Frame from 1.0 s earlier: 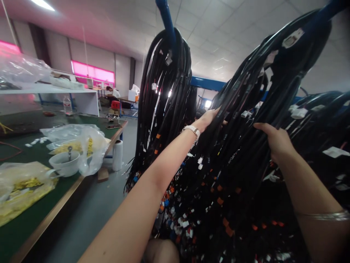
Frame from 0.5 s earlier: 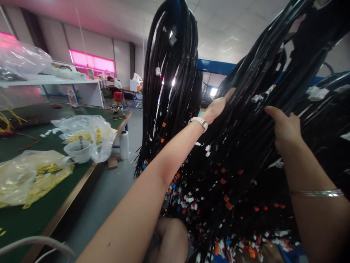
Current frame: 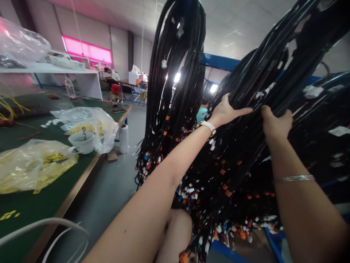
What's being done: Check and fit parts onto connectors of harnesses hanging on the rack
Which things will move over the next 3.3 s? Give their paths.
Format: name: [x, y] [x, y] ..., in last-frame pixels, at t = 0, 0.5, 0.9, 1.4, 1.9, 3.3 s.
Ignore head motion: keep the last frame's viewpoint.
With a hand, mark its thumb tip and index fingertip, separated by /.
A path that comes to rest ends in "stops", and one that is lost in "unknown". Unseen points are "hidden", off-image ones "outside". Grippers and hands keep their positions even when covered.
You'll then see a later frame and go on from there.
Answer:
bundle of black wire harnesses: [252, 121] [252, 122] [249, 123] [249, 122] [248, 122] [244, 115]
left hand: [250, 106]/[231, 93] [245, 111]/[228, 93] [239, 110]/[229, 93] [230, 106]/[231, 97] [230, 106]/[230, 97] unknown
right hand: [263, 109]/[272, 108] [261, 110]/[272, 110] [261, 110]/[271, 108] [264, 113]/[266, 113] [266, 114]/[266, 115] [234, 107]/[222, 114]

